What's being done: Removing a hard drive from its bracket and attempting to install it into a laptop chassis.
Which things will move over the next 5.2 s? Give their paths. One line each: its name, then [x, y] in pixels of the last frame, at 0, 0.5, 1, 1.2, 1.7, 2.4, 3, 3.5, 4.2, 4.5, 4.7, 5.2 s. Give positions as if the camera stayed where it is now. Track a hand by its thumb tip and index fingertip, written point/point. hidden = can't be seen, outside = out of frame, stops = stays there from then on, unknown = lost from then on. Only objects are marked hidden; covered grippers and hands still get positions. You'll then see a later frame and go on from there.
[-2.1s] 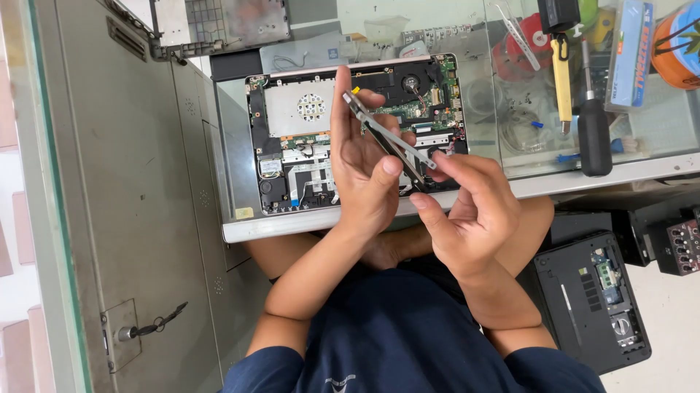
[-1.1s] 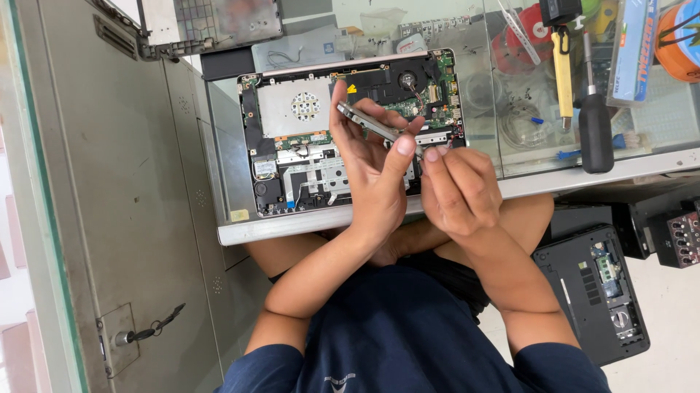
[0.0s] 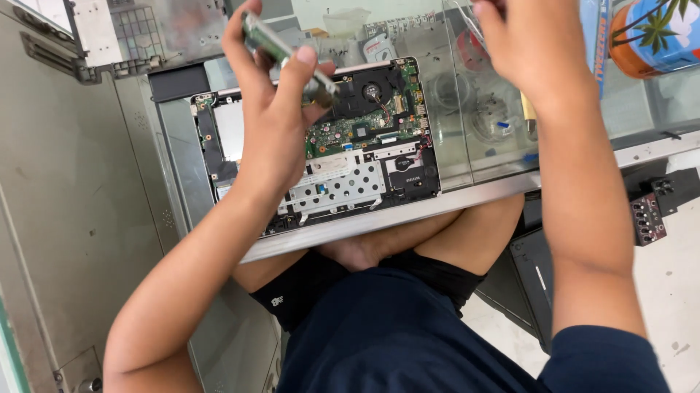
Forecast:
2.5-inch hard drive with green circuit board: [284, 57] [303, 69] [301, 73] [308, 86] [324, 96] [314, 96] [321, 98] [323, 104] [319, 108] [320, 107] [321, 107] [316, 119]
thin metal drive bracket rail: [287, 50] [305, 66] [303, 68] [311, 85] [331, 91] [318, 92] [325, 95] [324, 103] [323, 109] [323, 107] [324, 108] [312, 124]
left hand: [308, 64]/[254, 11] [320, 72]/[277, 20] [320, 76]/[268, 28] [334, 94]/[275, 34] [361, 113]/[293, 45] [339, 98]/[278, 45] [351, 111]/[286, 55] [362, 123]/[283, 57] [372, 131]/[285, 62] [370, 126]/[287, 59] [368, 126]/[286, 61] [379, 142]/[287, 80]
right hand: [481, 14]/[479, 6] [436, 20]/[436, 15] unknown

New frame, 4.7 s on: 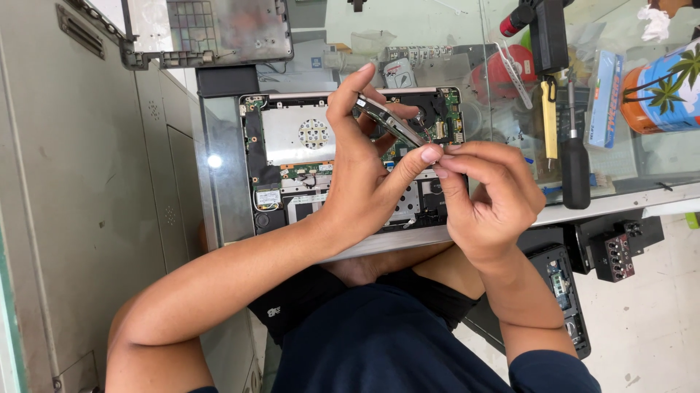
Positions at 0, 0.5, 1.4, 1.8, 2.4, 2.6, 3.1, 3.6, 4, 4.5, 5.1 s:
2.5-inch hard drive with green circuit board: [392, 126] [393, 140] [384, 121] [396, 117] [387, 116] [387, 113] [405, 111] [404, 114] [401, 101] [390, 95] [410, 120]
thin metal drive bracket rail: [395, 127] [388, 144] [386, 121] [419, 110] [430, 102] [430, 102] [443, 113] [443, 114] [437, 103] [427, 94] [449, 130]
black-handled screwdriver: [574, 147] [574, 147] [574, 147] [574, 147] [574, 147] [574, 147] [574, 147] [574, 147] [588, 150] [610, 154] [547, 219]
left hand: [434, 152]/[368, 72] [447, 171]/[383, 98] [417, 147]/[352, 72] [427, 148]/[367, 69] [429, 148]/[307, 57] [429, 145]/[311, 47] [434, 167]/[352, 27] [434, 172]/[354, 30] [434, 165]/[355, 24] [421, 157]/[344, 14] [435, 183]/[373, 21]
right hand: [436, 159]/[448, 159] [436, 167]/[454, 164] [430, 145]/[437, 144] [446, 149]/[457, 144] [439, 163]/[448, 154] [442, 165]/[446, 151] [468, 184]/[453, 162] [477, 182]/[460, 160] [587, 162]/[612, 144] [595, 183]/[621, 161] [559, 254]/[569, 207]

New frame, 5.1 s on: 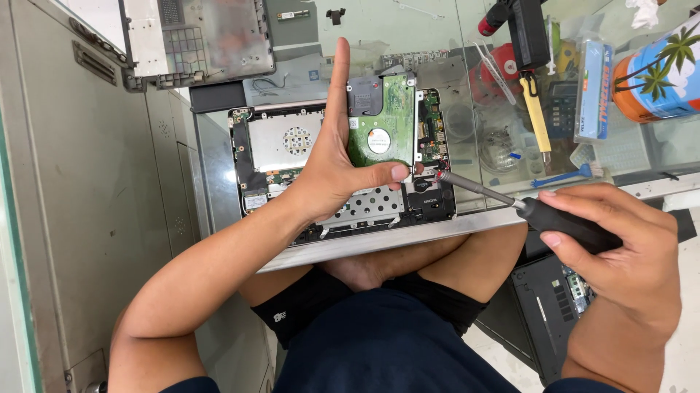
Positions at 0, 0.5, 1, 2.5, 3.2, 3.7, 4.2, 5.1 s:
2.5-inch hard drive with green circuit board: [381, 123] [385, 129] [391, 132] [394, 144] [390, 134] [376, 110] [359, 85] [370, 83]
thin metal drive bracket rail: [417, 130] [421, 135] [425, 143] [427, 156] [425, 147] [410, 122] [394, 87] [403, 99]
black-handled screwdriver: [533, 211] [522, 213] [529, 213] [540, 228] [523, 203] [500, 174] [483, 157] [478, 167]
left hand: [407, 179]/[341, 40] [410, 183]/[349, 46] [410, 185]/[354, 49] [407, 196]/[373, 95] [405, 186]/[360, 78] [391, 159]/[357, 65] [379, 132]/[351, 66] [382, 140]/[348, 43]
right hand: [547, 244]/[551, 196] [544, 247]/[542, 200] [555, 244]/[546, 206] [560, 256]/[587, 204] [567, 213]/[568, 177] [541, 179]/[549, 148] [521, 177]/[531, 134] [511, 193]/[493, 157]

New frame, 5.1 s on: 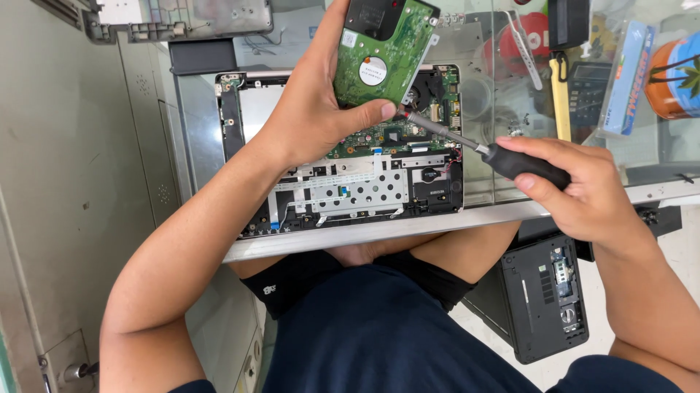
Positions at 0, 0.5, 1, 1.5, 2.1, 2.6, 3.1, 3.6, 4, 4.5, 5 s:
2.5-inch hard drive with green circuit board: [383, 48] [356, 55] [236, 53] [231, 172] [283, 181] [329, 198] [331, 206] [310, 189] [301, 180] [227, 206] [327, 208]
thin metal drive bracket rail: [419, 70] [388, 84] hidden hidden hidden hidden hidden hidden hidden hidden hidden
thin metal drive bracket rail: hidden hidden hidden hidden hidden [371, 204] [373, 198] [391, 161] [355, 152] [418, 104] [370, 146]
black-handled screwdriver: [495, 156] [645, 136] [674, 138] [615, 165] stops
left hand: [390, 116]/outside [342, 110]/[350, 2] [226, 85]/[211, 40] [188, 161]/[200, 123] [269, 167]/[270, 119] [338, 190]/[328, 139] [338, 198]/[331, 139] [303, 180]/[299, 144] [298, 175]/[265, 131] [205, 208]/[179, 167] [311, 215]/[272, 206]
right hand: [522, 184]/[508, 144] [637, 165]/[663, 135] [644, 159]/[684, 141] [635, 102]/[664, 89] outside [391, 175]/[392, 165] [393, 171]/[379, 169] [397, 141]/[395, 156] [387, 154]/[391, 162] [432, 117]/[457, 119] [391, 157]/[412, 135]

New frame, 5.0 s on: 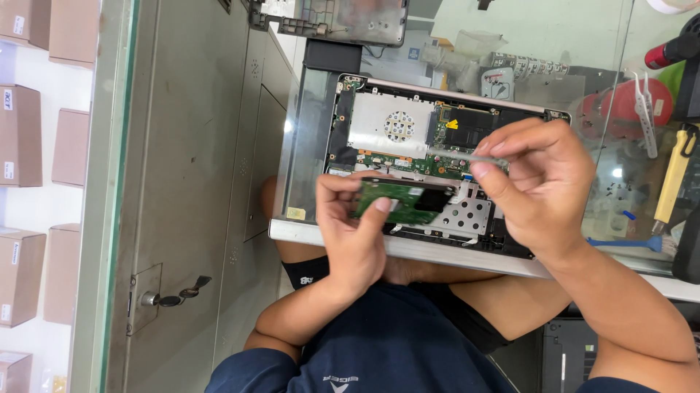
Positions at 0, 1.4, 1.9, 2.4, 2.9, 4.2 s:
2.5-inch hard drive with green circuit board: [402, 202] [418, 204] [417, 206] [414, 198] [358, 112] [387, 115]
thin metal drive bracket rail: [462, 156] [431, 181] [428, 184] [419, 172] [558, 72] hidden
left hand: [386, 205]/[354, 186] [406, 208]/[396, 178] [405, 208]/[391, 175] [400, 197]/[387, 155] [330, 106]/[311, 77] [371, 144]/[380, 85]
right hand: [479, 172]/[509, 155] [465, 189]/[462, 174] [463, 206]/[467, 197] [457, 196]/[458, 186] [557, 96]/[560, 70] [540, 94]/[542, 88]

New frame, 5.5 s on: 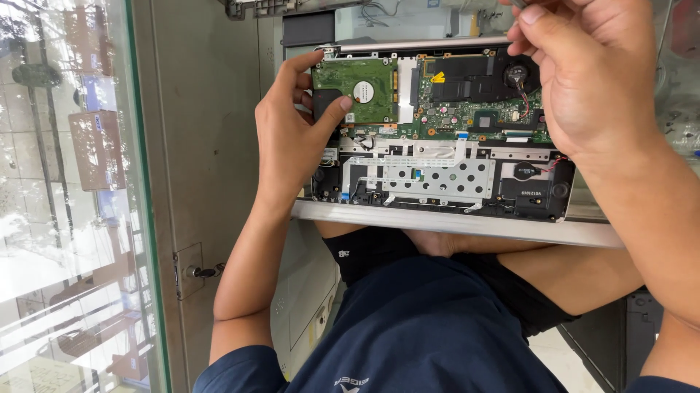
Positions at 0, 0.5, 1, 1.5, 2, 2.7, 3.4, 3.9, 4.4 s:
2.5-inch hard drive with green circuit board: [354, 91] [367, 91] [366, 88] [369, 82] [365, 75] [370, 84] [368, 85] [367, 82] [365, 78]
thin metal drive bracket rail: [359, 57] [366, 56] [365, 54] [370, 47] [365, 42] [373, 51] [367, 51] [366, 48] [366, 46]
thin metal drive bracket rail: [520, 4] [513, 7] [498, 9] [432, 78] [432, 70] [445, 62] [440, 103] [429, 113] [435, 98]
left hand: [347, 105]/[321, 57] [358, 102]/[330, 56] [358, 107]/[330, 58] [353, 101]/[335, 56] [342, 95]/[330, 51] [362, 103]/[349, 51] [324, 109]/[328, 61] [325, 108]/[329, 60] [328, 102]/[326, 53]
right hand: [527, 21]/outside [523, 21]/outside [515, 25]/outside [450, 76]/[442, 66] [446, 72]/[443, 63] [452, 60]/[452, 52] [453, 98]/[447, 90] [443, 109]/[433, 97] [450, 97]/[443, 85]

